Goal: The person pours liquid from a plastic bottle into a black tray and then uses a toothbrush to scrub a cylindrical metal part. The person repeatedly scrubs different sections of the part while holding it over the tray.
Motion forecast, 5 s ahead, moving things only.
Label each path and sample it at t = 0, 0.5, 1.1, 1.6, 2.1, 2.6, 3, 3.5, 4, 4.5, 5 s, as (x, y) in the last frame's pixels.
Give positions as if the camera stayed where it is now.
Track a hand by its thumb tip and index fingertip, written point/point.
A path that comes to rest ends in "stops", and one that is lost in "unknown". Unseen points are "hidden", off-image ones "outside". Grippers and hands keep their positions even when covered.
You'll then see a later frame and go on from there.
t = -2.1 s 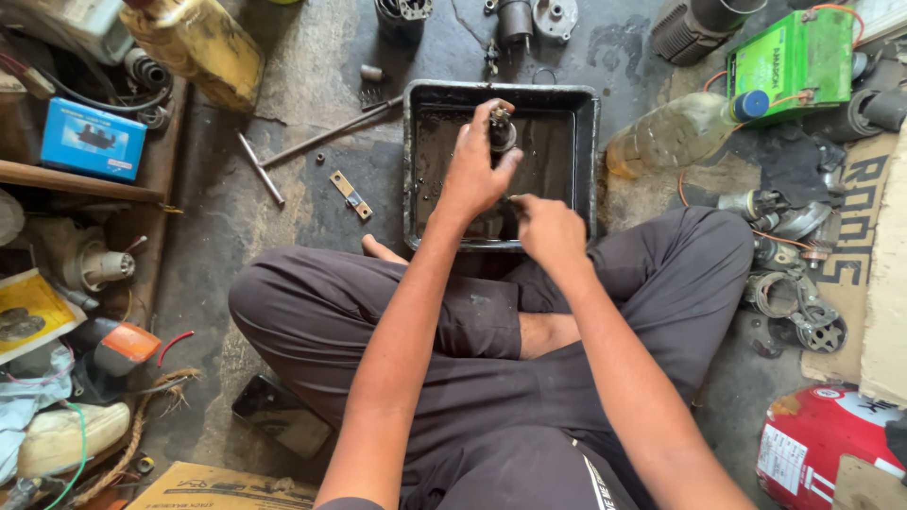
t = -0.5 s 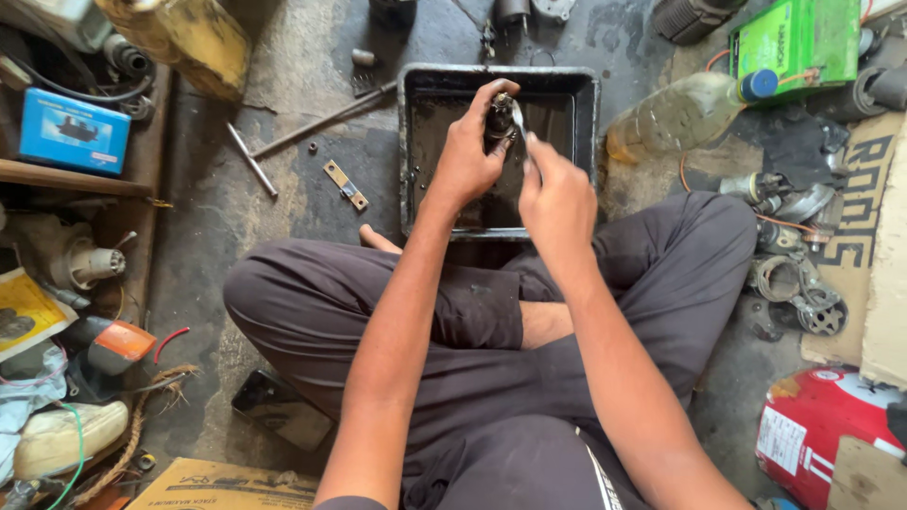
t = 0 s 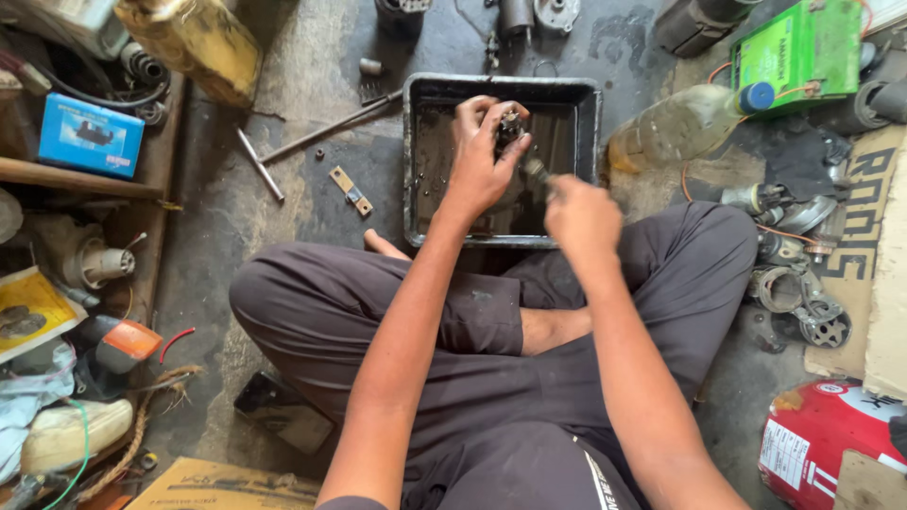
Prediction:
cylindrical metal motor armature: (507, 132) (508, 127) (515, 131) (512, 134) (534, 155) (512, 138) (498, 142) (501, 142) (506, 145) (506, 152) (516, 147)
dirty white toothbrush: (547, 180) (552, 165) (545, 153) (542, 173) (558, 176) (543, 167) (542, 196) (526, 177) (526, 167) (535, 181) (546, 179)
left hand: (527, 139)/(516, 104) (515, 142)/(515, 100) (515, 147)/(528, 102) (527, 140)/(523, 106) (540, 166)/(551, 128) (522, 154)/(528, 101) (502, 156)/(494, 91) (503, 156)/(501, 100) (503, 161)/(512, 108) (505, 160)/(518, 108) (524, 170)/(532, 124)
right hand: (553, 195)/(551, 182) (557, 187)/(559, 167) (547, 177)/(547, 155) (548, 193)/(549, 168) (558, 194)/(559, 171) (547, 190)/(549, 165) (550, 206)/(546, 194) (538, 194)/(538, 171) (533, 190)/(532, 164) (545, 189)/(547, 167) (556, 194)/(557, 176)

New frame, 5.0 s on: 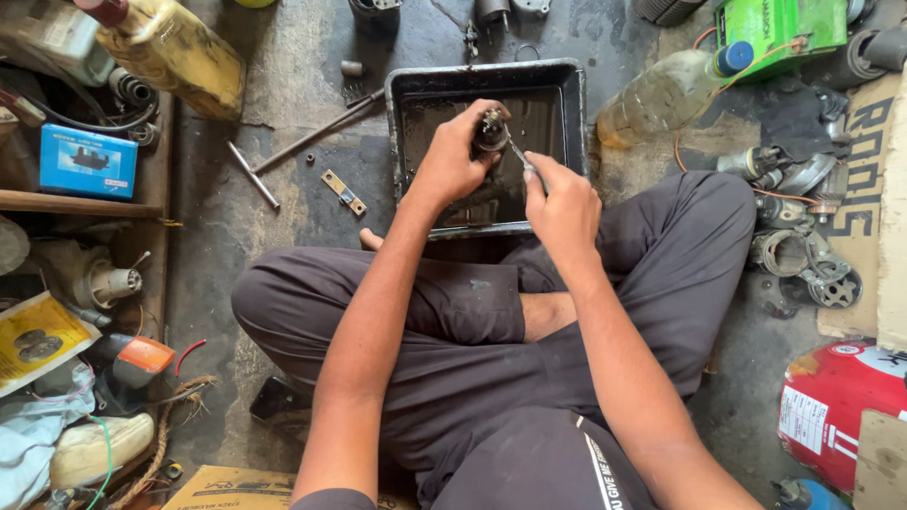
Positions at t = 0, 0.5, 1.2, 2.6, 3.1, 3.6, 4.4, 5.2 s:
cylindrical metal motor armature: (489, 135) (480, 128) (482, 125) hidden hidden hidden (511, 122) (489, 169)
dirty white toothbrush: (526, 164) (529, 181) (509, 151) (553, 209) stops
left hand: (500, 156)/(501, 110) (492, 140)/(485, 93) (495, 135)/(486, 92) unknown
right hand: (534, 178)/(534, 160) (533, 188)/(533, 179) (520, 176)/(521, 149) (333, 504)/(304, 431) (318, 491)/(271, 458) (399, 506)/(358, 488) (584, 237)/(592, 217) (578, 219)/(572, 203)

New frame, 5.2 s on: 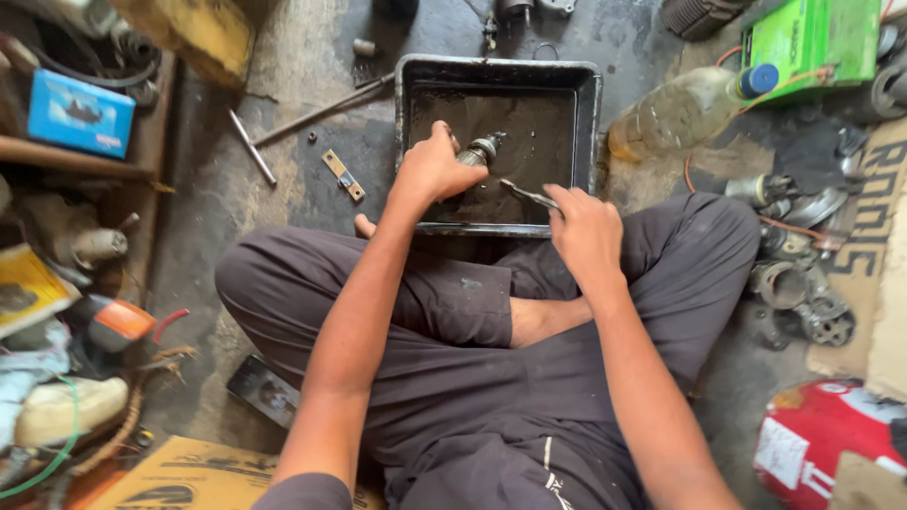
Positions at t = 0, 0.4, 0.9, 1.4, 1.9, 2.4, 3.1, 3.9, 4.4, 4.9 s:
cylindrical metal motor armature: (473, 154) (470, 127) (487, 126) (485, 121) (474, 116) (462, 119) (467, 117) (465, 119) (473, 116) (456, 125)
dirty white toothbrush: (537, 198) (532, 183) (555, 178) (521, 155) (514, 151) (521, 192) (496, 152) (521, 142) (554, 169) (520, 192)
left hand: (482, 173)/(447, 137) (472, 118)/(451, 109) (510, 136)/(485, 103) (504, 141)/(487, 99) (494, 140)/(482, 92) (488, 134)/(466, 86) (475, 132)/(470, 86) (492, 136)/(474, 86) (482, 137)/(478, 88) (479, 142)/(453, 97)
right hand: (554, 212)/(549, 195) (551, 196)/(547, 184) (567, 191)/(568, 176) (525, 170)/(528, 146) (517, 174)/(519, 148) (529, 193)/(527, 178) (501, 168)/(497, 145) (526, 158)/(525, 137) (553, 186)/(553, 171) (530, 198)/(528, 187)

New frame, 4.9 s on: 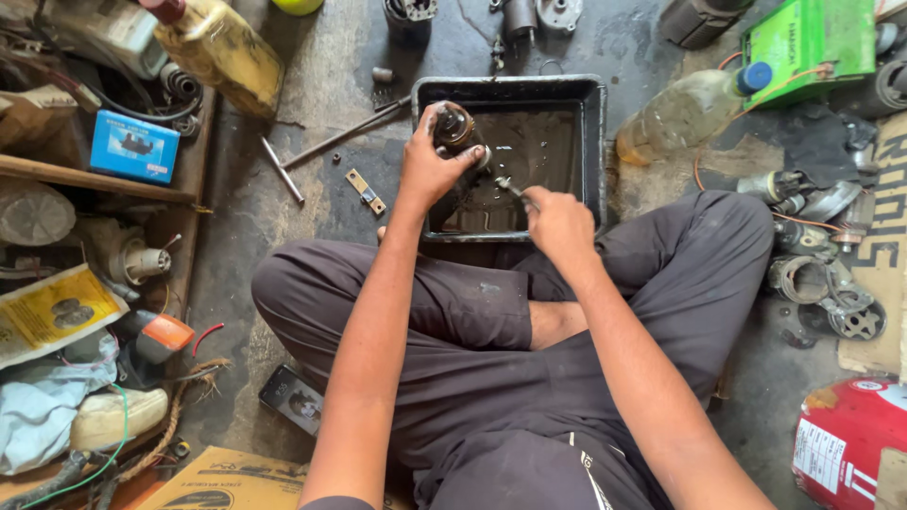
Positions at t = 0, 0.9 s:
dirty white toothbrush: (524, 198) (510, 183)
left hand: (480, 151)/(453, 110) (477, 124)/(459, 102)
right hand: (532, 202)/(529, 192) (517, 193)/(513, 173)

